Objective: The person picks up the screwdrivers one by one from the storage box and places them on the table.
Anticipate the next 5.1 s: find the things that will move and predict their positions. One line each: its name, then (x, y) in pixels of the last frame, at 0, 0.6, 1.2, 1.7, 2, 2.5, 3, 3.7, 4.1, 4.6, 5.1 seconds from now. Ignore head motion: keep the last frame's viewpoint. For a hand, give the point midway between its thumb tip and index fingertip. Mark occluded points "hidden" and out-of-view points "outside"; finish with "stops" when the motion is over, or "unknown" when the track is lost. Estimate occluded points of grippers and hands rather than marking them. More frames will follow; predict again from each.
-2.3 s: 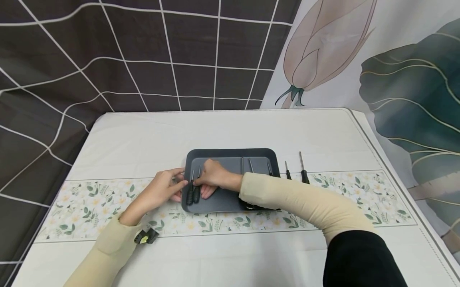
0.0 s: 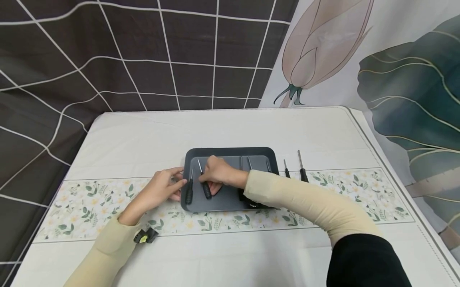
small black-handled screwdriver: (205, 185) (211, 182) (219, 179) (226, 174) (230, 172) (237, 171) (246, 173) (259, 174) (266, 174) (279, 171) (294, 171)
right hand: (204, 183) (211, 181) (220, 179) (226, 175) (230, 172) (236, 170) (246, 172) (258, 172) (266, 171) (280, 170) (295, 169)

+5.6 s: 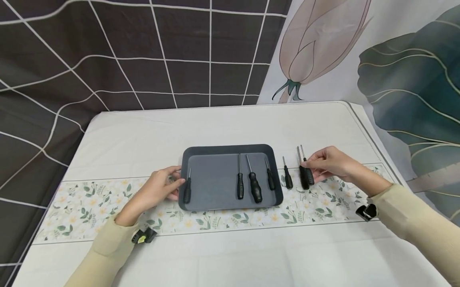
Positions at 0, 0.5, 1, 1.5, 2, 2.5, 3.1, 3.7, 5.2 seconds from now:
small black-handled screwdriver: (308, 171) (316, 170) (318, 171) (317, 171) (315, 170) stops
right hand: (308, 167) (317, 168) (318, 168) (317, 168) (315, 167) (315, 168) (315, 169) (317, 165) (272, 157)

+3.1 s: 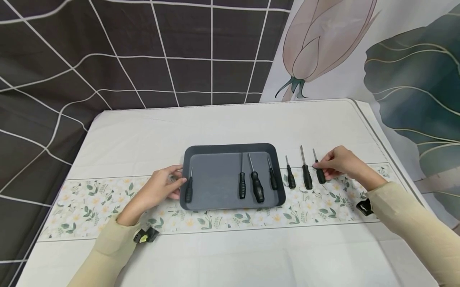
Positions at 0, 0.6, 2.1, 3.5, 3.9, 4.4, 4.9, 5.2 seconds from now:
small black-handled screwdriver: (319, 171) (318, 170) (308, 171) stops
right hand: (319, 169) (320, 165) (275, 157) (212, 179) (202, 181) (193, 183) (190, 185) (190, 185)

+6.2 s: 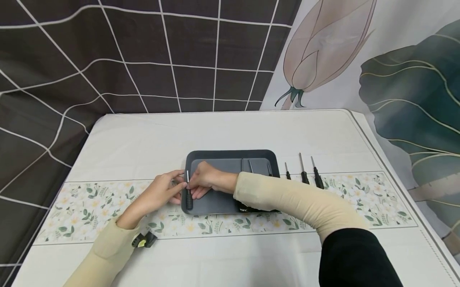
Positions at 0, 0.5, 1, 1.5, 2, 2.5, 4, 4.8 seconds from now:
small black-handled screwdriver: (189, 194) (198, 187) (204, 180) (216, 177) (236, 174) (253, 172) (326, 172) (333, 173)
right hand: (190, 190) (197, 183) (202, 176) (215, 171) (235, 168) (253, 165) (328, 164) (332, 167)

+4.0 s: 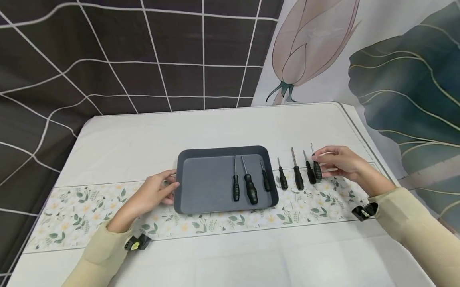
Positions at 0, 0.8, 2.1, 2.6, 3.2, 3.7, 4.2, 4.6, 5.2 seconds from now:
small black-handled screwdriver: (316, 166) (323, 167) (325, 171) stops
left hand: (180, 178) (180, 178) (179, 180) (180, 181) (179, 179) (179, 173) (200, 177) (212, 180) (226, 184)
right hand: (318, 158) (323, 160) (326, 160) (314, 157) (286, 160) (276, 163) (273, 167) stops

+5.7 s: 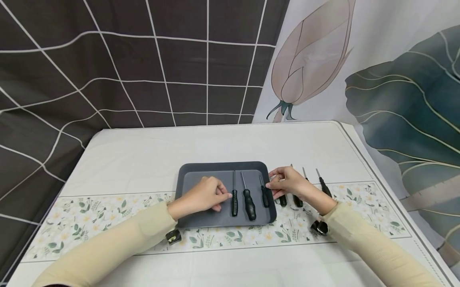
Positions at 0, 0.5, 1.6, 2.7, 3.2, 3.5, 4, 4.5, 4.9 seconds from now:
long screwdriver with ribbed black handle: (234, 197) (235, 197) (234, 198) (230, 191) (223, 192) (218, 191) (208, 187) (199, 185) (191, 183)
left hand: (232, 198) (236, 197) (238, 204) (233, 194) (225, 194) (221, 193) (209, 190) (200, 188) (191, 185)

